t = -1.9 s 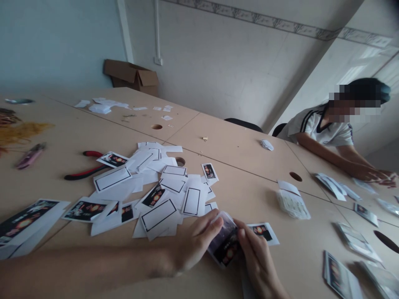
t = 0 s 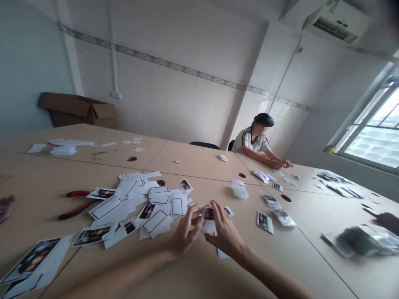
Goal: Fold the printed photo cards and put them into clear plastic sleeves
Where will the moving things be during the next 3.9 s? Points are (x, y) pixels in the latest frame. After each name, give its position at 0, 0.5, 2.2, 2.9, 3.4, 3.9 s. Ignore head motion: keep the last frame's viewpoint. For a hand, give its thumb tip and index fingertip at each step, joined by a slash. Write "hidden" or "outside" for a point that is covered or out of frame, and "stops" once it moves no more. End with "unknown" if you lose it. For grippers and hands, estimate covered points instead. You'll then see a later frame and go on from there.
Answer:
stack of sleeved photo cards: (209, 220) (289, 214) (283, 217) (250, 218) (194, 220) (198, 224)
stack of sleeved photo cards: (284, 218) (284, 218) (286, 219) (242, 218) (198, 218) (200, 223)
left hand: (203, 219)/(203, 208) (204, 219)/(207, 211) (203, 214)/(207, 218) (207, 222)/(209, 217) (205, 230)/(200, 201) (208, 243)/(205, 204)
right hand: (210, 230)/(210, 201) (292, 221)/(288, 200) (278, 217)/(291, 218) unknown

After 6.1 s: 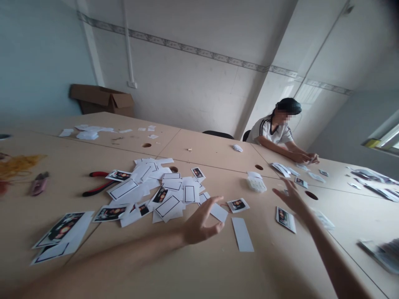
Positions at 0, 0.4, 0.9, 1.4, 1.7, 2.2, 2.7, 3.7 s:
clear plastic sleeve: hidden (255, 186) (261, 178) (225, 203) (223, 203) (217, 208) (222, 207) (217, 212)
left hand: (220, 226)/(224, 200) (220, 226)/(226, 206) (221, 224)/(227, 209) (222, 214)/(219, 197) (219, 211)/(216, 196) (225, 236)/(230, 218) (227, 239)/(222, 196) (216, 217)/(215, 215)
right hand: (276, 189)/(280, 178) (262, 195)/(257, 189) (273, 182)/(272, 177) (234, 195)/(230, 192) (233, 196)/(228, 192) (227, 208)/(223, 187) (232, 197)/(226, 187) (255, 196)/(252, 184)

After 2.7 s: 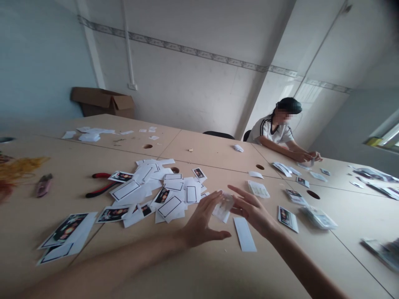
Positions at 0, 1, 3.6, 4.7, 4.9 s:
clear plastic sleeve: (224, 207) (219, 212) (213, 211) (218, 218) (218, 218)
printed photo card: hidden (290, 219) (223, 202) stops
left hand: (230, 238)/(224, 196) (218, 217)/(217, 215) (214, 207)/(217, 205) (219, 207)/(221, 210) (219, 208)/(221, 211)
right hand: (234, 197)/(228, 187) (257, 196)/(253, 184) (237, 208)/(230, 206) (226, 211)/(220, 205) (227, 210)/(221, 206)

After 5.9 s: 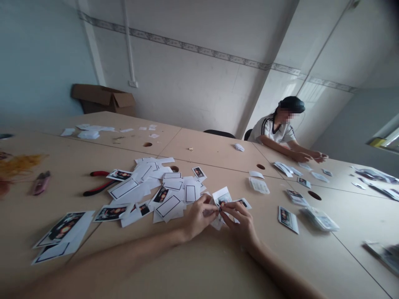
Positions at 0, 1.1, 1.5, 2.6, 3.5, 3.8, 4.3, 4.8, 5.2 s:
printed photo card: (223, 200) (221, 201) (223, 200) (224, 202) (225, 202) (226, 202) (225, 201) (227, 204) (232, 203)
right hand: (224, 214)/(219, 211) (224, 215)/(219, 211) (224, 215)/(219, 212) (225, 216)/(220, 214) (226, 216)/(221, 217) (226, 215)/(222, 215) (227, 213)/(223, 215) (233, 208)/(232, 213) (238, 201)/(236, 205)

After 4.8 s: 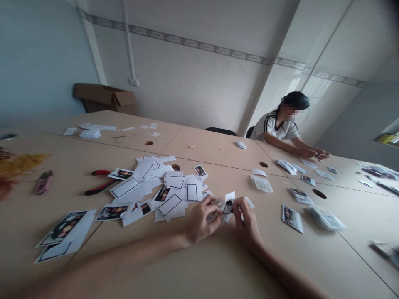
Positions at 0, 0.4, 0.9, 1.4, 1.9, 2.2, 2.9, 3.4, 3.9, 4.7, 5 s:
clear plastic sleeve: (218, 213) (216, 213) (214, 213) (211, 211) (207, 202) (198, 191) (215, 201) (216, 204) (220, 197) (211, 205) (208, 209)
printed photo card: (229, 203) (234, 202) (240, 198) (244, 196) (248, 191) (248, 190) (246, 192) (243, 195) (237, 200) (243, 198) (245, 201)
white backing paper with black outline: hidden (228, 204) (228, 202) (222, 199) (214, 188) hidden hidden hidden hidden hidden hidden
left hand: (220, 216)/(222, 219) (220, 215)/(222, 219) (219, 214)/(221, 219) (216, 208)/(216, 212) (209, 196)/(209, 199) (199, 189)/(198, 185) (212, 208)/(217, 199) (215, 213)/(219, 194) (217, 203)/(215, 193) unknown
right hand: (235, 207)/(234, 212) (240, 200)/(238, 204) (246, 195)/(244, 201) (251, 194)/(250, 199) (253, 193)/(247, 194) (251, 192)/(242, 193) (251, 192)/(240, 193) (243, 198)/(241, 194) (235, 207)/(237, 195) (242, 204)/(242, 198) (251, 201)/(243, 202)

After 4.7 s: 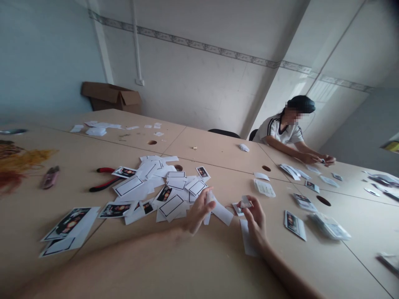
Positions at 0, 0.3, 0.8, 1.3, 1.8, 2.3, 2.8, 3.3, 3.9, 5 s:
clear plastic sleeve: (214, 208) (210, 211) (219, 217) (222, 216) (221, 216) (220, 215) (220, 216) (222, 216) (221, 217) (219, 211)
printed photo card: (246, 202) (248, 204) (250, 203) (245, 206) (241, 202) (235, 204) (235, 205) (237, 203) (232, 212) (232, 211)
right hand: (245, 208)/(245, 201) (254, 205)/(246, 206) (258, 203)/(245, 206) (250, 201)/(245, 210) (239, 207)/(245, 206) (233, 211)/(237, 202) (239, 206)/(245, 196) (240, 205)/(243, 205) (234, 210)/(234, 198) (232, 214)/(231, 205)

